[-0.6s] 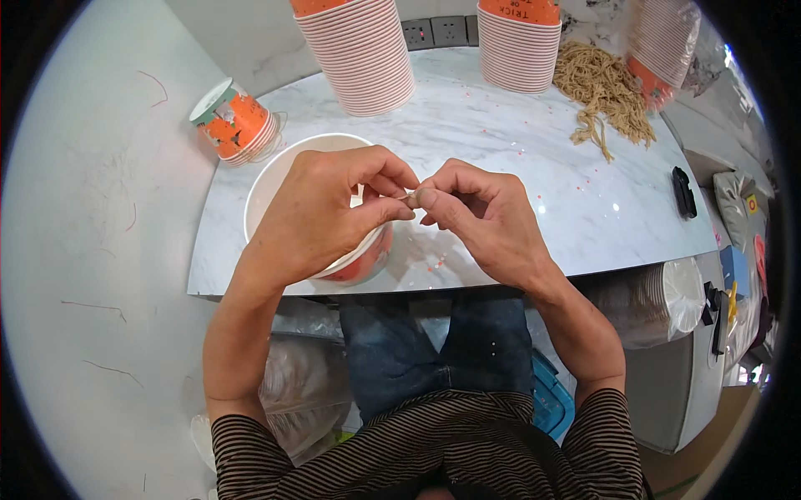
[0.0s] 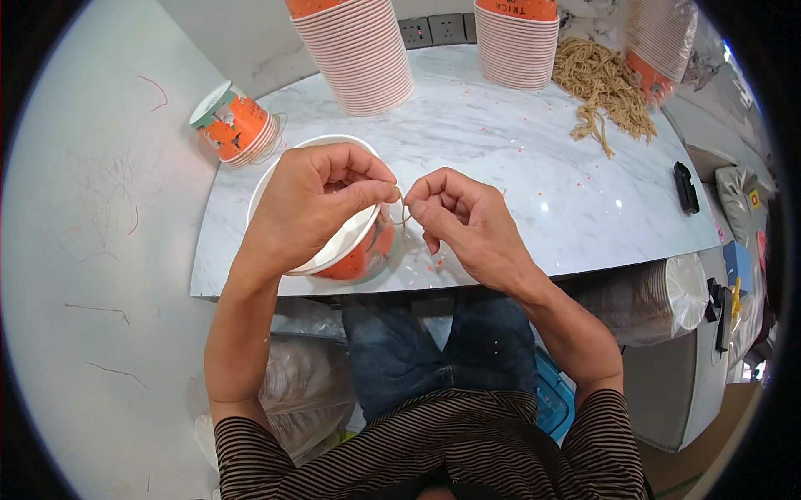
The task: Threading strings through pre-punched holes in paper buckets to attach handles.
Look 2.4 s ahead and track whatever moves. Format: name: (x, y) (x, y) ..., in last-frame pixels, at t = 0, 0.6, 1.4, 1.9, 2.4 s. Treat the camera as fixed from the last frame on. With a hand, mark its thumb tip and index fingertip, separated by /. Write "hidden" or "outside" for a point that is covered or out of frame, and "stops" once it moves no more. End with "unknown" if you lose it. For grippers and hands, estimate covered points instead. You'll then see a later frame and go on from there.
orange and white paper bucket: (325, 211) (323, 212) (339, 201) stops
tan twine string: (404, 210) (415, 197) (426, 197) (415, 195) (412, 194)
left hand: (388, 189)/(387, 188) (392, 182)/(395, 177) (333, 155)/(336, 130) (366, 185)/(382, 161) (384, 199)/(397, 186)
right hand: (415, 204)/(409, 207) (461, 236)/(453, 235) (444, 206)/(445, 207) (431, 202)/(429, 201) (424, 202)/(424, 197)

